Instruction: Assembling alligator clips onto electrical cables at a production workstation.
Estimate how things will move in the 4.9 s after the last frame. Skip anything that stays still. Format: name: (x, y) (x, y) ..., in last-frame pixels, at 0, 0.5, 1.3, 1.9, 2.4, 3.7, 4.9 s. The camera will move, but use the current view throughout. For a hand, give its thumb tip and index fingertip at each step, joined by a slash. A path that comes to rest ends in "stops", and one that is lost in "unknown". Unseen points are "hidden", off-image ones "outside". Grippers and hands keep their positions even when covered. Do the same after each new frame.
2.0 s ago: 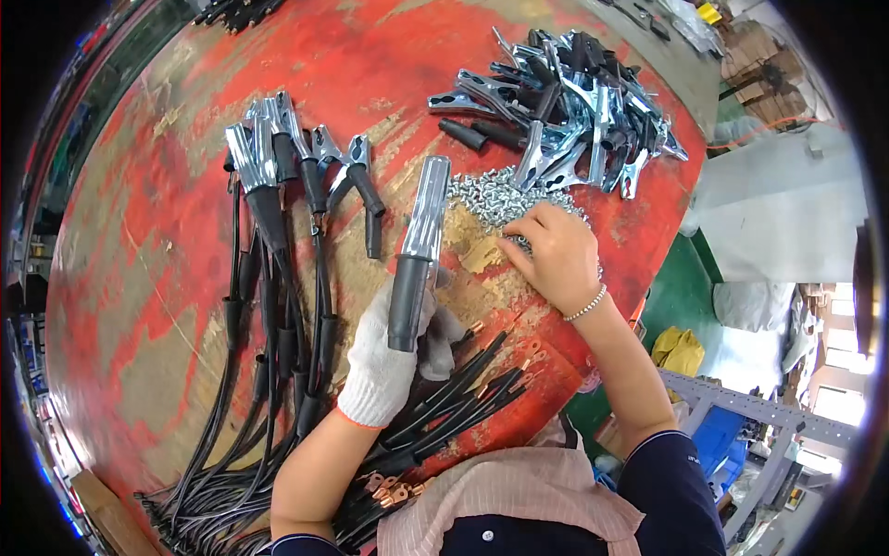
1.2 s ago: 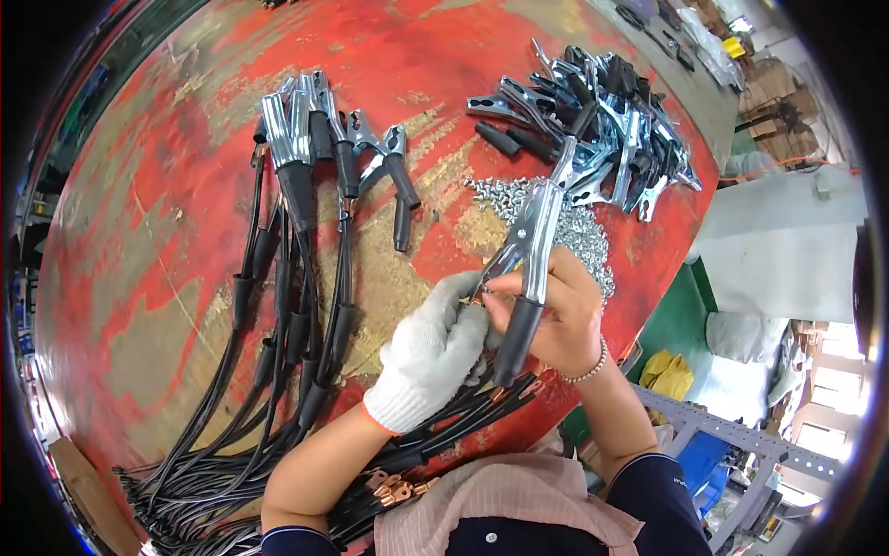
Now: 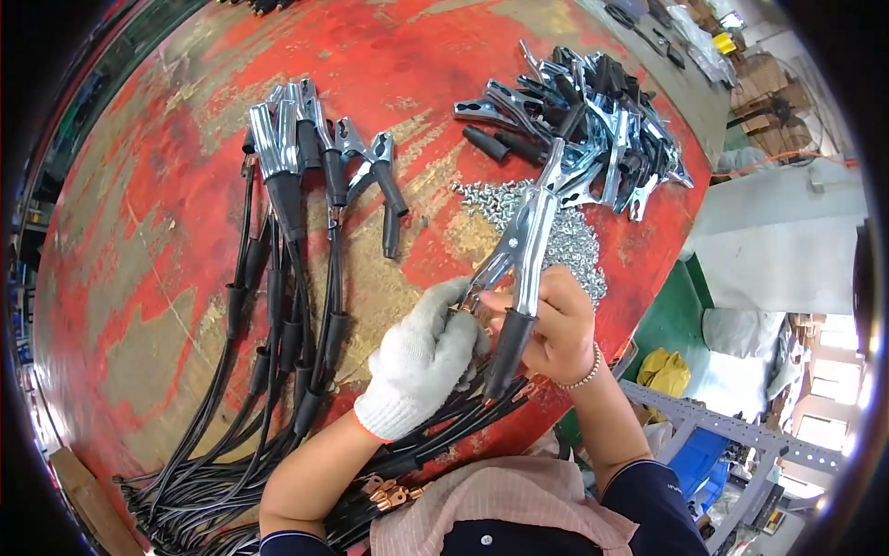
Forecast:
metal alligator clip with black handle: (526, 267) (493, 258) (382, 173) stops
metal alligator clip with black handle: hidden hidden (601, 124) (598, 290) (566, 334) (530, 297) (564, 328)
black cable with copper lug: hidden hidden hidden (436, 338) (472, 353) (474, 313) (493, 336)
left hand: (468, 323)/(466, 290) (440, 307)/(434, 272) (458, 346)/(457, 329) (456, 333)/(441, 329) (472, 359)/(462, 360) (477, 323)/(482, 318) (486, 349)/(488, 327)
right hand: (495, 322)/(493, 302) (507, 296)/(511, 278) (641, 101)/(608, 92) (643, 269)/(615, 237) (596, 327)/(582, 285) (513, 253)/(509, 247) (514, 315)/(509, 320)

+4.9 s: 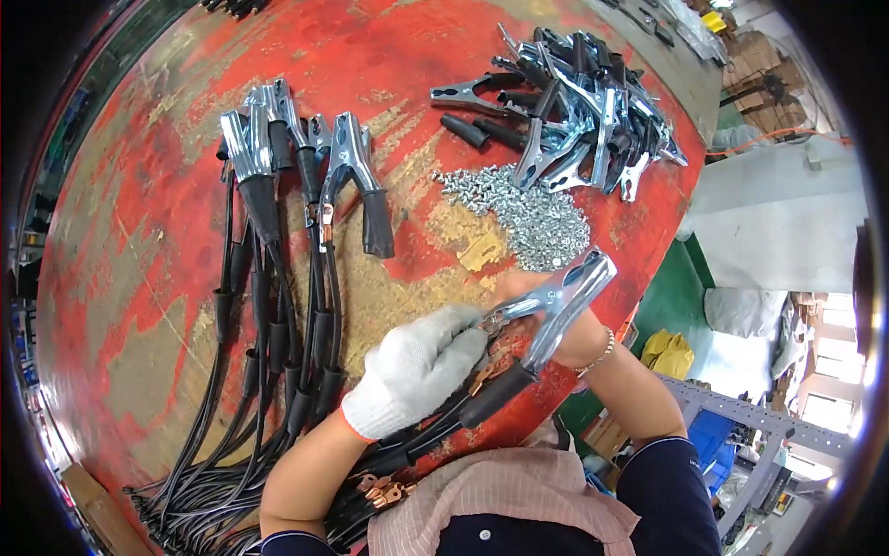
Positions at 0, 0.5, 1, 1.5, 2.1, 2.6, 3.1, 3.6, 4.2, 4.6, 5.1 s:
metal alligator clip with black handle: (553, 317) (420, 243) (473, 258) (509, 260) (500, 263) (503, 262) (511, 264) (511, 264) (491, 262) (463, 255) (422, 247)
black cable with copper lug: (479, 328) (460, 309) (441, 291) (451, 298) (444, 300) (448, 300) (447, 301) (448, 300) (444, 303) (436, 297) (426, 291)
left hand: (472, 341)/(475, 318) (417, 277)/(427, 266) (434, 302)/(440, 276) (450, 315)/(452, 281) (444, 314)/(445, 277) (445, 315)/(443, 278) (448, 316)/(447, 281) (444, 316)/(445, 279) (450, 312)/(450, 283) (445, 302)/(454, 282) (438, 310)/(442, 329)
right hand: (501, 305)/(496, 311) (513, 259)/(519, 254) (508, 264)/(513, 256) (467, 298)/(471, 285) (463, 304)/(461, 284) (483, 316)/(471, 292) (464, 300)/(466, 281) (459, 298)/(463, 281) (464, 297)/(466, 282) (526, 261)/(531, 244) (517, 240)/(474, 244)

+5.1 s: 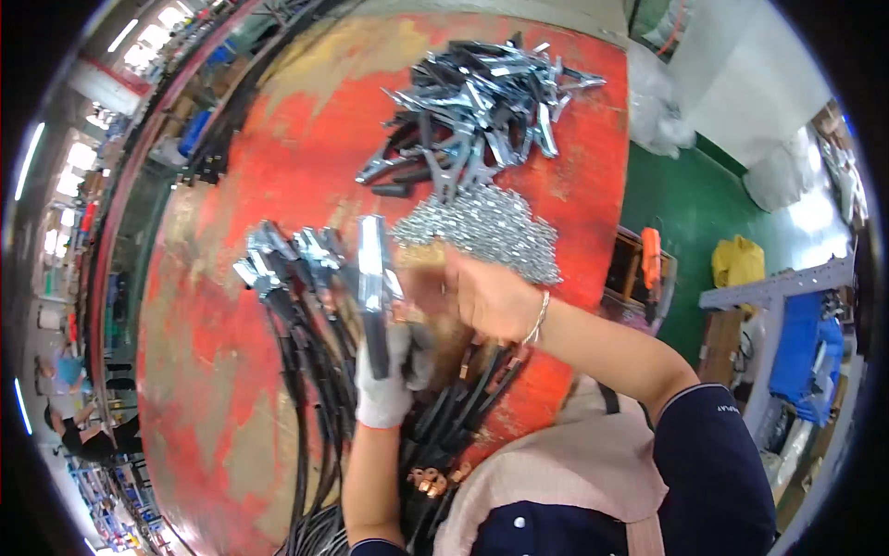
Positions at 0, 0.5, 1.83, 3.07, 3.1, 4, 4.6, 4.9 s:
metal alligator clip with black handle: (374, 289) (387, 283) (442, 293) (389, 286) (393, 285) (404, 275) stops
black cable with copper lug: (401, 316) (389, 315) (435, 324) (406, 317) stops
left hand: (400, 324)/(419, 337) (396, 320)/(403, 310) (433, 336)/(438, 314) (407, 323)/(411, 302) (409, 324)/(413, 302) (415, 327)/(416, 301) stops
right hand: (446, 249)/(411, 269) (636, 318)/(617, 323) (458, 294)/(449, 286) (473, 258)/(467, 251) (473, 258)/(466, 251) (425, 304)/(412, 294) (424, 309)/(410, 299) (438, 311)/(418, 301)

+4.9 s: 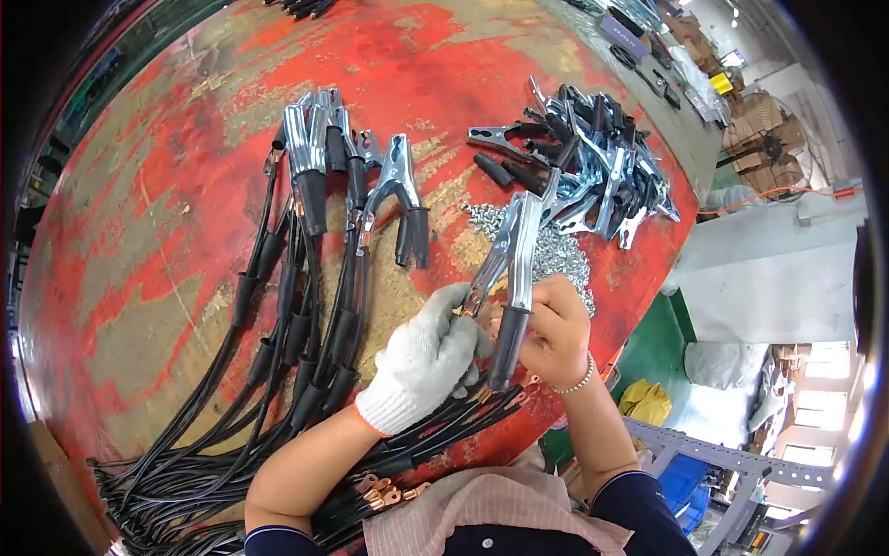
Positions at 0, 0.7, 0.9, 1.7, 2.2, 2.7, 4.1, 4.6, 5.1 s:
metal alligator clip with black handle: (517, 277) (447, 218) (350, 182) (354, 191) stops
metal alligator clip with black handle: (551, 185) (551, 185) (568, 197) (650, 264) (589, 305) (575, 339) (497, 273) (514, 286) (517, 298)
black cable with copper lug: (463, 311) (401, 254) (340, 310) (348, 331) stops
black cable with copper lug: hidden hidden hidden hidden (489, 321) (488, 339) hidden hidden hidden
left hand: (468, 325)/(468, 296) (400, 277)/(395, 240) (330, 250)/(314, 227) (488, 335)/(470, 320) (492, 333)/(485, 331) (497, 348)/(483, 354) (469, 303)/(475, 296) (478, 316)/(474, 295) (481, 326)/(476, 300)
right hand: (493, 322)/(493, 304) (548, 250)/(541, 233) (555, 207)/(536, 194) (678, 245)/(665, 219) (627, 296)/(608, 272) (612, 330)/(591, 301) (479, 239)/(483, 237) (514, 266)/(514, 257) (496, 297)/(487, 288)

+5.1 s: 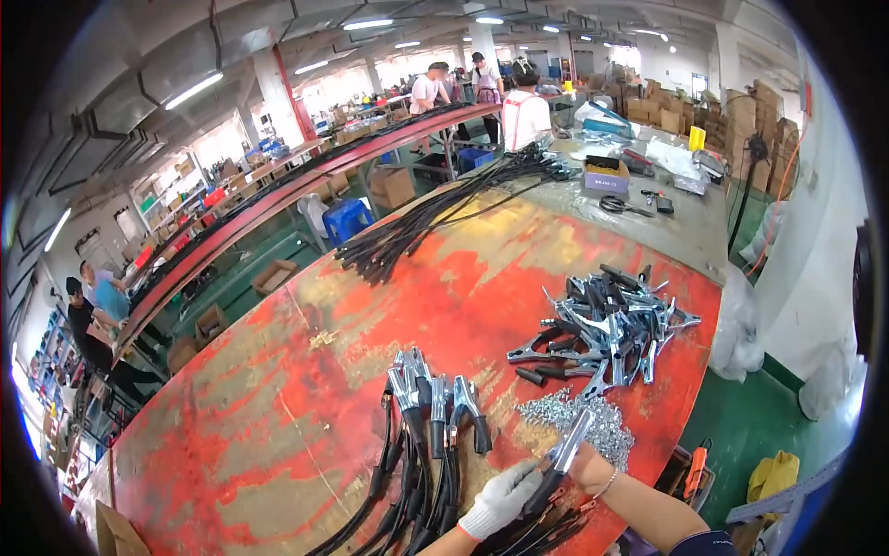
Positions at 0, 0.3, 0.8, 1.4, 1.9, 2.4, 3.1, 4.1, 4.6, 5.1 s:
metal alligator clip with black handle: (564, 453) (572, 452) (516, 435) (552, 441) (555, 436) (551, 439) (544, 431) stops
left hand: (537, 477)/(536, 463) (538, 474)/(534, 450) (514, 472)/(525, 458) (530, 473)/(534, 457) (533, 472)/(534, 456) (527, 475)/(531, 457) (530, 466)/(531, 451) (526, 466)/(527, 450) stops
right hand: (548, 457)/(542, 454) (570, 450)/(554, 452) (572, 443)/(571, 437) (566, 439)/(570, 435) (542, 457)/(542, 449) (535, 464)/(539, 454) (531, 458)/(537, 449) stops

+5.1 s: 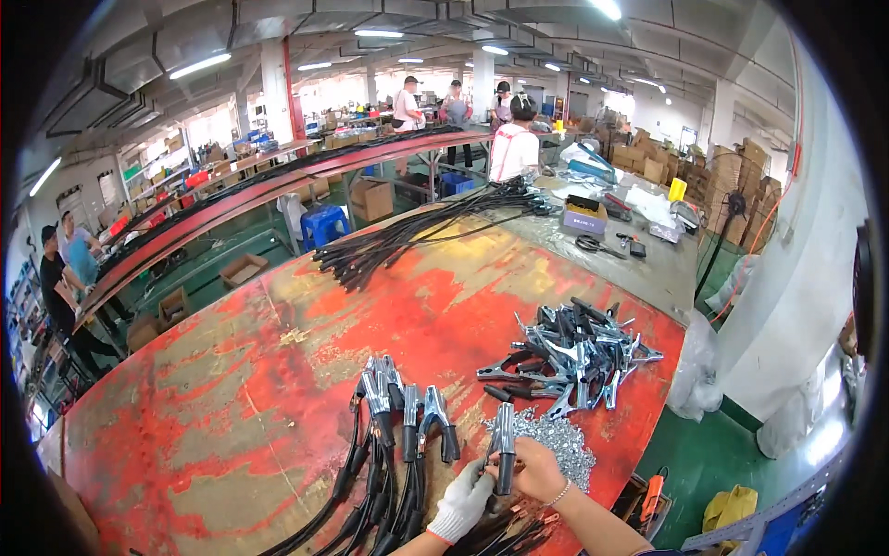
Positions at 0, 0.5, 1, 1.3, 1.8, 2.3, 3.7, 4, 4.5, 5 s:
metal alligator clip with black handle: (506, 443) (504, 443) (509, 444) (514, 441) (520, 437) (519, 447) (512, 453) (485, 439) stops
right hand: (491, 470)/(497, 460) (492, 468)/(499, 456) (494, 470)/(503, 460) (501, 468)/(504, 460) (513, 464)/(519, 458) (502, 470)/(503, 459) (530, 447)/(506, 450) (610, 447)/(580, 447) (625, 542)/(613, 542) (560, 458)/(560, 451)

